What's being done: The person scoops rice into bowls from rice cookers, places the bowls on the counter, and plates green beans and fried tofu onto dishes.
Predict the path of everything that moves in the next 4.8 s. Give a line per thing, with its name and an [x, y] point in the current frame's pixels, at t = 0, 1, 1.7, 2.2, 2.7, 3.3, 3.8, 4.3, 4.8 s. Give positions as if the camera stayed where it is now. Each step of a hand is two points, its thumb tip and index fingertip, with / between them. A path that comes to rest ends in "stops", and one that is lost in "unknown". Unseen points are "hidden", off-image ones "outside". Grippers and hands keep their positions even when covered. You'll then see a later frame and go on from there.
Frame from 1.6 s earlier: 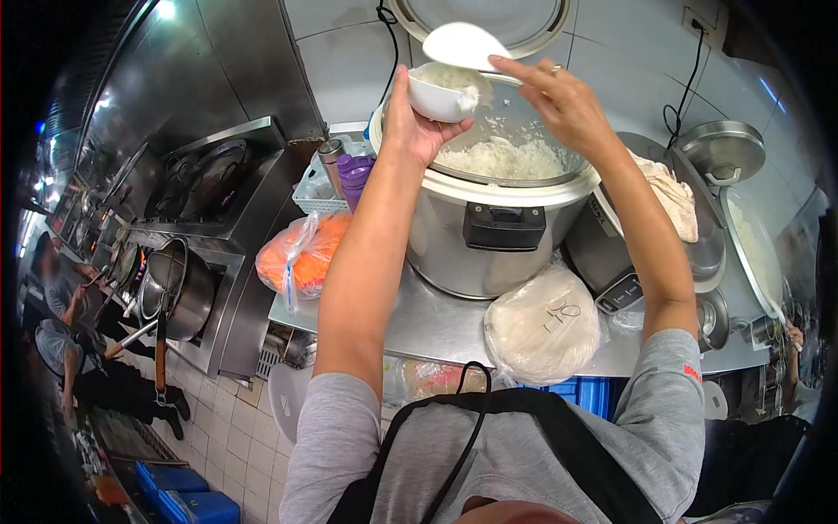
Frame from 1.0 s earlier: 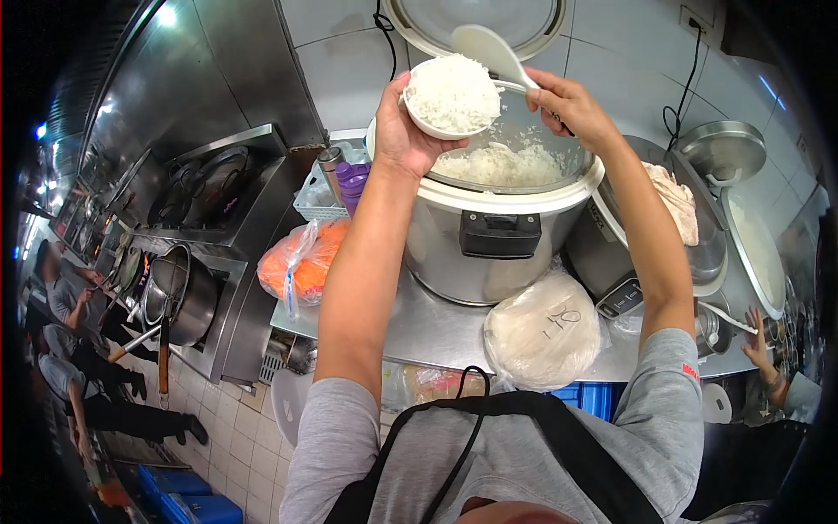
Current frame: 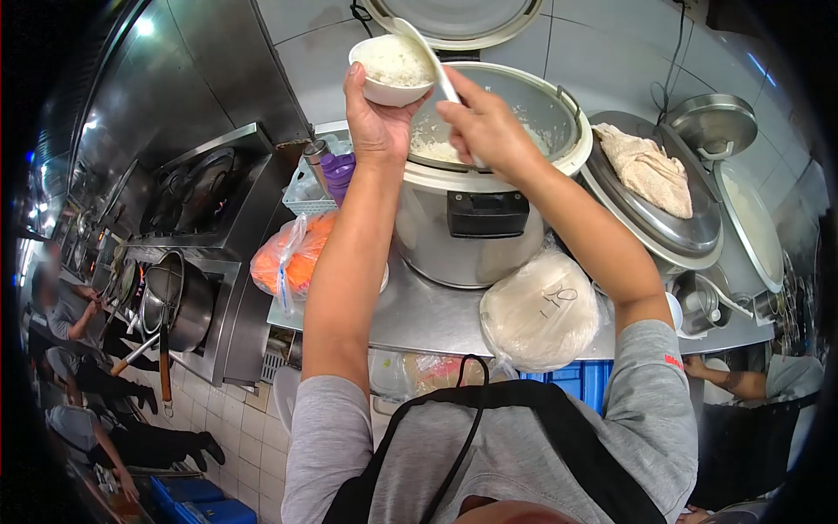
white rice bowl: [393, 72] [406, 326] [405, 294] stops
white rice bowl: hidden [662, 313] [665, 312] [591, 308] [347, 165] [399, 79] [397, 77] [391, 82] [408, 85]
white rice paddle: [429, 59] [679, 304] [654, 311] [636, 370] [473, 102] hidden hidden [500, 108] [440, 50]
left hand: [350, 68]/[377, 52] [376, 321]/[394, 309] [365, 309]/[364, 299] [474, 330]/[496, 319] [279, 187]/[326, 136] [371, 64]/[381, 68] [373, 64]/[372, 72] [370, 63]/[370, 69] [367, 63]/[393, 70]
right hand: [440, 104]/[439, 73] [667, 326]/[674, 316] [669, 331]/[667, 321] [609, 347]/[607, 337] [512, 123]/[508, 102] [452, 123]/[450, 123] [461, 162]/[464, 161] [521, 99]/[529, 105] [463, 44]/[466, 37]

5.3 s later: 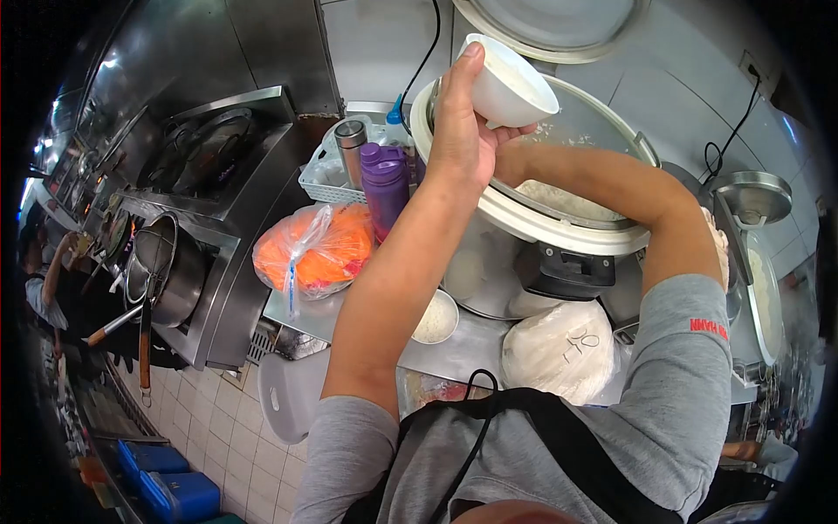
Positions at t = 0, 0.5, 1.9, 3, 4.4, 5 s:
white rice bowl: [509, 84] [502, 82] [511, 90] [493, 76] [506, 78] [530, 102]
white rice paddle: [547, 123] [548, 185] [559, 54] [549, 79] [615, 176] [565, 92]
left hand: [470, 50]/[490, 58] [467, 51]/[477, 55] [459, 51]/[503, 66] [479, 59]/[460, 48] [455, 50]/[487, 48] [507, 57]/[522, 69]
right hand: [483, 169]/[476, 166] [557, 190]/[569, 198] [610, 117]/[589, 79] [554, 130]/[537, 87] [631, 173]/[642, 184] [594, 155]/[590, 106]

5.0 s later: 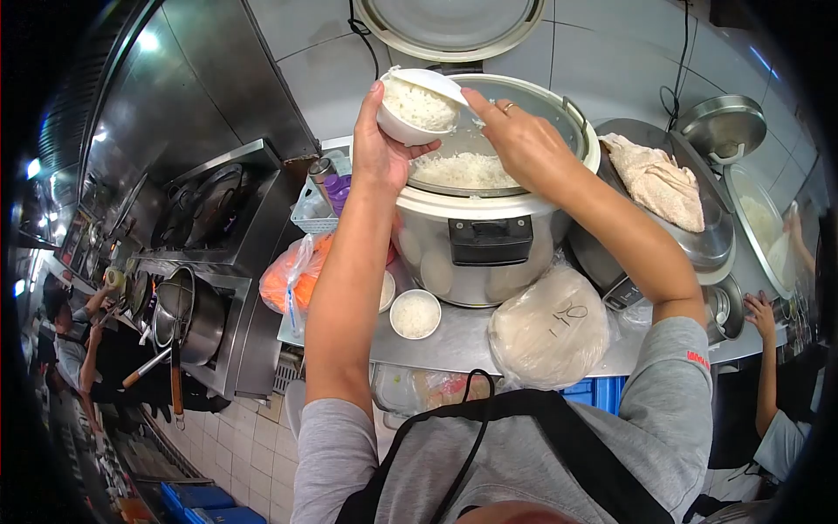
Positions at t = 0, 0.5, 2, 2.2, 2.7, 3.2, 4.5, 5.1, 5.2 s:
white rice bowl: [415, 314] [415, 314] [415, 314] [415, 314] [415, 314] [415, 314] [404, 316] [320, 454] [306, 489]
white rice bowl: [416, 109] [407, 100] [396, 102] [352, 115] [300, 301] [326, 386] [388, 355] [325, 503] outside
white rice paddle: [443, 89] [444, 77] outside outside [532, 362] [709, 339] hidden hidden hidden
large rice cooker lid: [450, 18] [450, 18] outside [454, 16] [445, 146] stops
left hand: [377, 84]/[409, 84] [365, 89]/[397, 77] [340, 93]/[380, 81] [291, 136]/[333, 102] [247, 343]/[284, 281] [295, 414]/[330, 366] [367, 330]/[390, 320] [287, 500]/[296, 474] outside/[289, 512]
right hand: [488, 131]/[469, 92] [485, 115]/[469, 71] outside outside [541, 296]/[531, 286] [693, 371]/[709, 358] [426, 298]/[423, 311] [312, 433]/[314, 430] [293, 470]/[297, 466]

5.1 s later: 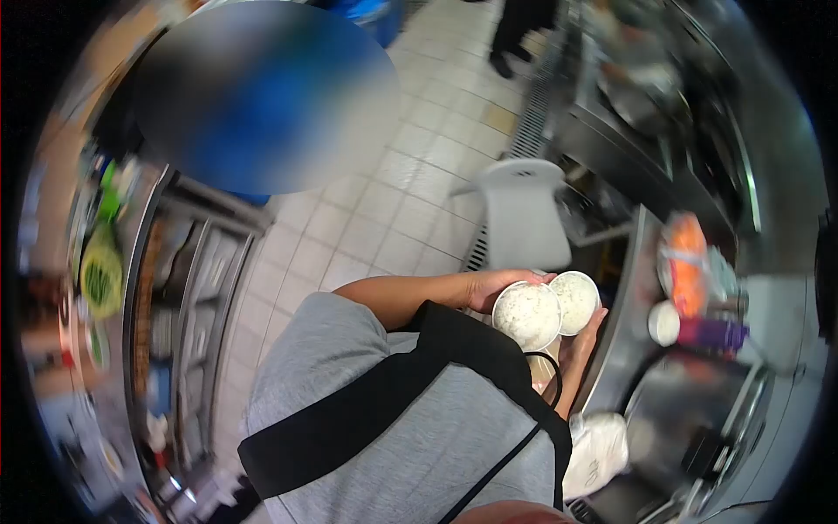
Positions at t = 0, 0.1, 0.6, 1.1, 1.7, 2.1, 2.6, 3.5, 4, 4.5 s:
white rice bowl: [574, 303] [536, 277] [291, 175] [151, 265] [99, 338] [110, 362] [112, 310] stops
white rice bowl: [526, 316] [491, 299] [280, 230] [142, 322] [104, 376] [107, 386] [116, 335] stops
white rice bowl: [664, 324] [664, 324] [664, 324] [664, 324] [664, 324] [664, 324] [664, 324] [664, 324] [664, 324] [656, 285]
left hand: [544, 279]/[562, 281] [480, 265]/[508, 264] [180, 222]/[204, 203] [111, 342]/[117, 318] [97, 389]/[101, 378] [100, 397]/[105, 391] [95, 400]/[99, 403] [245, 268]/[251, 261] [317, 190]/[320, 188] [352, 200]/[350, 196]
right hand: [607, 308]/[589, 289] [567, 278]/[548, 261] [254, 153]/[254, 166] [118, 250]/[124, 264] [74, 323]/[82, 331] [87, 353]/[92, 355] [72, 322]/[76, 325] [319, 324]/[327, 310] [505, 276]/[537, 264] [658, 269]/[689, 289]

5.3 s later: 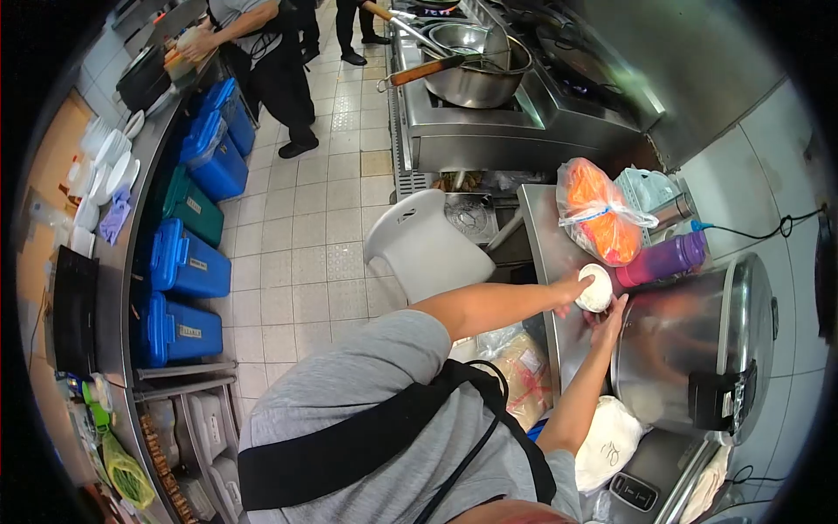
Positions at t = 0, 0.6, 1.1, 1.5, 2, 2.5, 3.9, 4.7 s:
white rice bowl: [593, 288] [448, 239] [153, 369] [156, 484] outside outside hidden hidden
left hand: [595, 278]/[579, 273] [415, 229]/[427, 226] [150, 376]/[154, 363] [168, 492]/[172, 484] outside outside outside outside
right hand: [627, 295]/[608, 291] [488, 235]/[478, 229] [147, 326]/[156, 327] [141, 453]/[152, 458] [147, 507]/[151, 507] outside outside outside

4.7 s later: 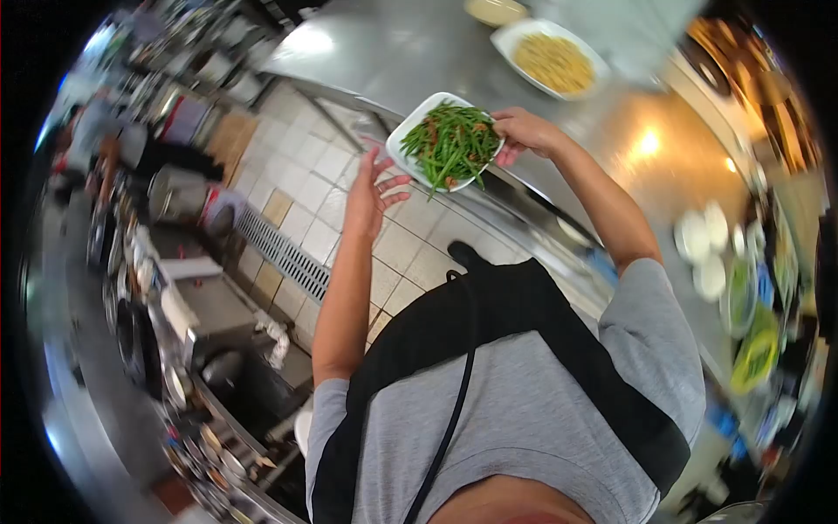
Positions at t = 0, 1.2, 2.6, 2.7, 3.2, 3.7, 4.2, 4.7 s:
white dish of stir-fried green beans: [446, 143] [567, 209] [626, 313] [637, 336] [632, 335] [632, 341] [627, 319] [624, 315]
metal tongs: hidden hidden [717, 356] [710, 375] [677, 337] [694, 261] [650, 283] [690, 262]
left hand: [369, 156]/[380, 151] [500, 220]/[516, 207] [535, 280]/[554, 272] [546, 291]/[565, 282] [549, 294]/[569, 270] [547, 312]/[573, 278] [547, 294]/[565, 270] [536, 296]/[552, 267]
right hand: [494, 132]/[481, 132] [627, 374]/[628, 358] [769, 380]/[761, 368] [761, 388]/[747, 383] [723, 355]/[713, 334] [727, 295]/[719, 260] [678, 323]/[674, 292] [706, 313]/[711, 279]

